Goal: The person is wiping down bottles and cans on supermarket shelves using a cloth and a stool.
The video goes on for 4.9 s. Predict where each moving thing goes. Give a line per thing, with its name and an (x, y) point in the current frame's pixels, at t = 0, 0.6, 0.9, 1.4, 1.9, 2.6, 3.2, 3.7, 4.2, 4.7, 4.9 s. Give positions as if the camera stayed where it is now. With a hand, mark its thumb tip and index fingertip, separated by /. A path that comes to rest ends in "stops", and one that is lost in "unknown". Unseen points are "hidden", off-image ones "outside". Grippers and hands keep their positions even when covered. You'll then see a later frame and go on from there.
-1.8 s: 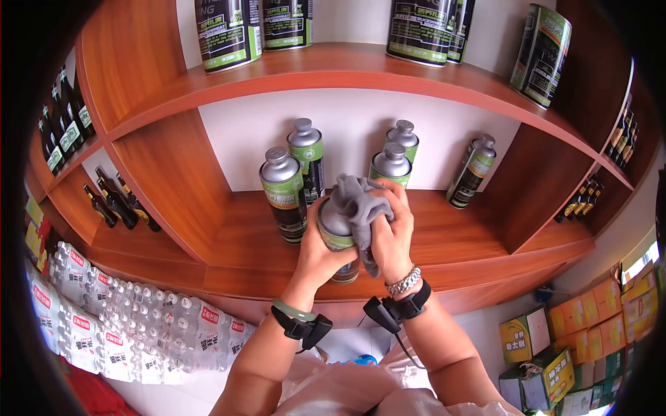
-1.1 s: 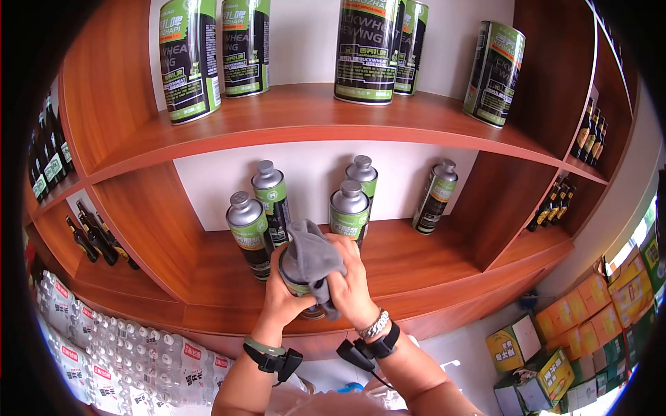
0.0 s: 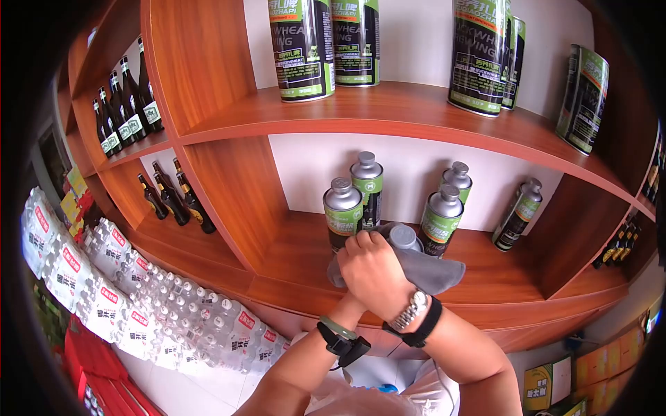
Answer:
gray cleaning cloth: (421, 270) (410, 272) (404, 221) (432, 260) (443, 263) (410, 217) (408, 303) (473, 296) (476, 241) (465, 247) (474, 270)
green and black beer can with silver cap: (401, 248) (390, 264) (391, 266) (392, 264) (395, 263) (394, 266) (395, 264) (400, 267) stops
left hand: (381, 268)/(389, 246) (400, 273)/(391, 234) (411, 281)/(391, 232) (409, 282)/(391, 235) (410, 281)/(394, 235) (409, 281)/(393, 234) (409, 279)/(391, 238) (409, 279)/(398, 242) (406, 279)/(393, 238) stops
right hand: (352, 267)/(354, 259) (430, 290)/(424, 273) (417, 215)/(404, 224) (418, 272)/(415, 262) (424, 265)/(425, 259) (413, 208)/(405, 209) (409, 287)/(411, 282) (479, 267)/(474, 272) (468, 271)/(473, 253) (466, 275)/(465, 259) (486, 296)/(485, 280)

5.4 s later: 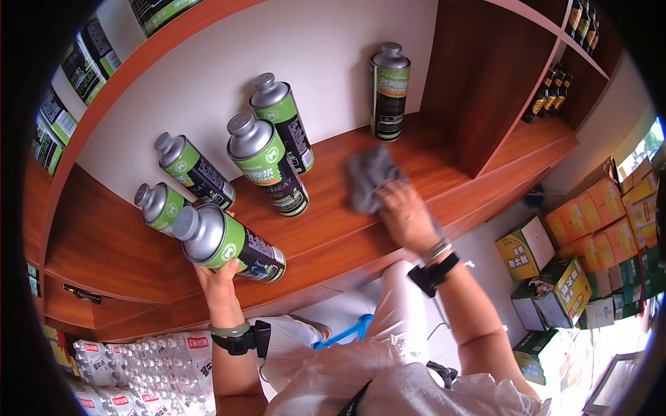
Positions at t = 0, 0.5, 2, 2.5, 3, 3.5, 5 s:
gray cleaning cloth: (370, 177) (410, 181) (483, 184) (491, 176) (492, 174) (492, 175) (451, 243)
green and black beer can with silver cap: (233, 244) (231, 244) (336, 170) (342, 145) stops
green and black beer can with silver cap: (389, 93) (389, 93) (389, 93) (389, 93) (389, 93) (386, 88) (293, 281)
left hand: (233, 258)/(207, 219) (234, 258)/(203, 219) (362, 163)/(319, 129) (367, 132)/(327, 110) (404, 165)/(364, 121) (412, 90)/(364, 76) (314, 301)/(256, 251)
right hand: (386, 211)/(380, 192) (431, 215)/(424, 196) (491, 201)/(492, 190) (497, 196)/(499, 183) (498, 197)/(499, 184) (497, 198)/(498, 184) (465, 246)/(454, 237)

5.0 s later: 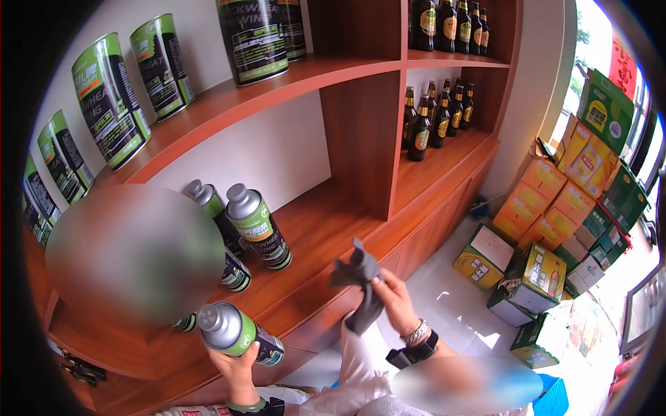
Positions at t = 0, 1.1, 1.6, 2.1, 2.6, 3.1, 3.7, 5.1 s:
gray cleaning cloth: (360, 281) (198, 360) (202, 377) (221, 358) (231, 347) (313, 317) (378, 318) (379, 313)
green and black beer can with silver cap: (241, 335) (230, 393) (246, 406) (232, 382) (254, 376) (261, 355) (308, 211) (282, 174)
left hand: (255, 344)/(209, 315) (264, 393)/(216, 357) (242, 414)/(218, 365) (248, 385)/(212, 347) (271, 391)/(231, 353) (279, 378)/(244, 330) (327, 203)/(297, 185) (298, 164)/(259, 159)
right hand: (372, 279)/(363, 275) (214, 385)/(202, 360) (218, 397)/(194, 368) (241, 378)/(219, 357) (224, 349)/(223, 343) (311, 307)/(315, 308) (378, 311)/(377, 312) (380, 306)/(381, 308)

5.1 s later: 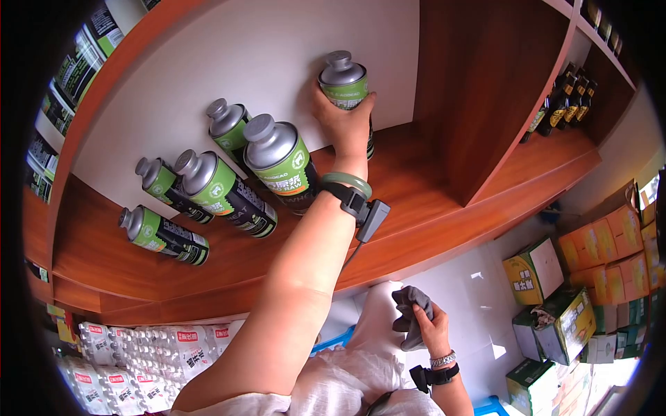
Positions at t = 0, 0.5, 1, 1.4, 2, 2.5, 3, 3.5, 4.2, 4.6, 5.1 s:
gray cleaning cloth: (410, 312) (402, 319) (372, 330) (346, 290) (261, 292) (308, 307) (361, 328) (388, 316) (383, 311) (367, 322) (323, 328)
green and black beer can with silver cap: (283, 166) (283, 166) (294, 173) (294, 243) (288, 360) (275, 331) (267, 224) (321, 154) (328, 148) (328, 154) (328, 154)
left hand: (372, 97)/(316, 79) (383, 220)/(339, 174) (320, 193)/(282, 156) (324, 285)/(281, 222) (286, 396)/(311, 329) (286, 368)/(288, 299) (295, 253)/(273, 202) (349, 173)/(315, 139) (355, 180)/(311, 137) (231, 230)/(175, 214) (256, 217)/(220, 191)
right hand: (414, 306)/(414, 306) (406, 314)/(408, 311) (378, 323)/(379, 318) (328, 339)/(354, 286) (325, 302)/(282, 289) (298, 335)/(309, 302) (364, 335)/(367, 329) (390, 322)/(392, 318) (383, 317)/(386, 313) (366, 325)/(369, 320) (321, 335)/(326, 328)

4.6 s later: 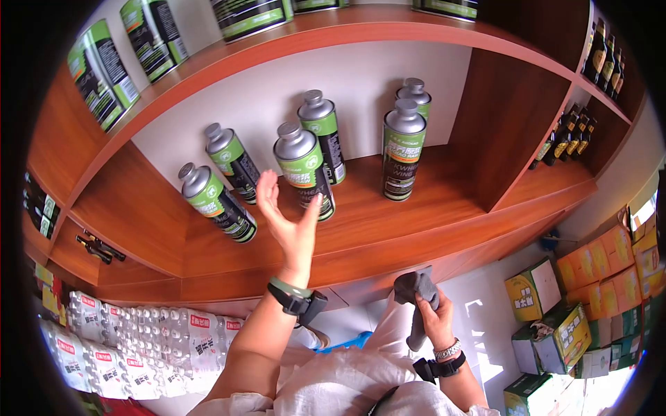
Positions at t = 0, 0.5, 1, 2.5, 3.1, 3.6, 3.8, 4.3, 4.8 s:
gray cleaning cloth: (416, 296) (382, 298) (362, 274) (355, 200) (361, 192) (358, 194) (349, 211) (310, 165) (343, 218)
green and black beer can with silver cap: (305, 172) (308, 171) (304, 172) (307, 187) (306, 187) (307, 187) stops
left hand: (323, 197)/(272, 172) (328, 197)/(292, 170) (321, 174)/(281, 142) (323, 198)/(290, 158) stops
right hand: (417, 298)/(418, 295) (381, 303)/(384, 299) (365, 276)/(368, 262) (365, 201)/(367, 187) (371, 196)/(378, 184) (369, 198)/(373, 189) (356, 214)/(357, 197) (301, 151)/(306, 143) (354, 228)/(345, 207)

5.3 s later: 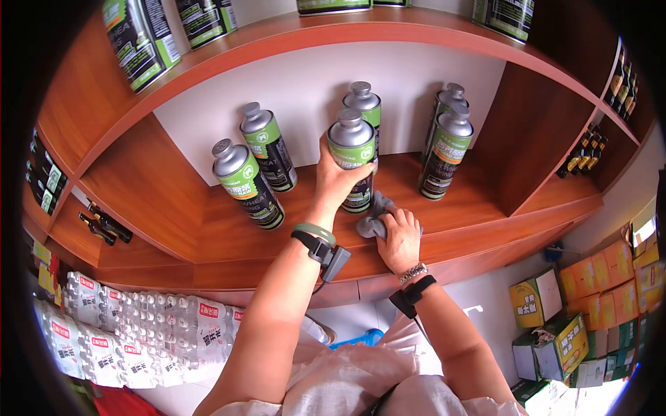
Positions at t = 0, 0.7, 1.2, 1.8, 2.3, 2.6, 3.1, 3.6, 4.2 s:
gray cleaning cloth: (377, 217) (375, 218) (376, 220) (376, 219) (440, 220) (339, 260) (412, 250) (514, 223) (395, 265)
left hand: (373, 165)/(339, 129) (372, 158)/(338, 126) (370, 160)/(338, 126) (355, 185)/(309, 139) (265, 250)/(264, 240) (268, 250)/(269, 243) (270, 251)/(271, 244) (269, 251)/(272, 246) (299, 288)/(302, 283)
right hand: (381, 235)/(382, 218) (381, 235)/(381, 217) (380, 235)/(382, 218) (380, 234)/(382, 217) (443, 232)/(446, 216) (354, 281)/(340, 261) (417, 267)/(418, 246) (511, 231)/(517, 224) (401, 272)/(400, 256)

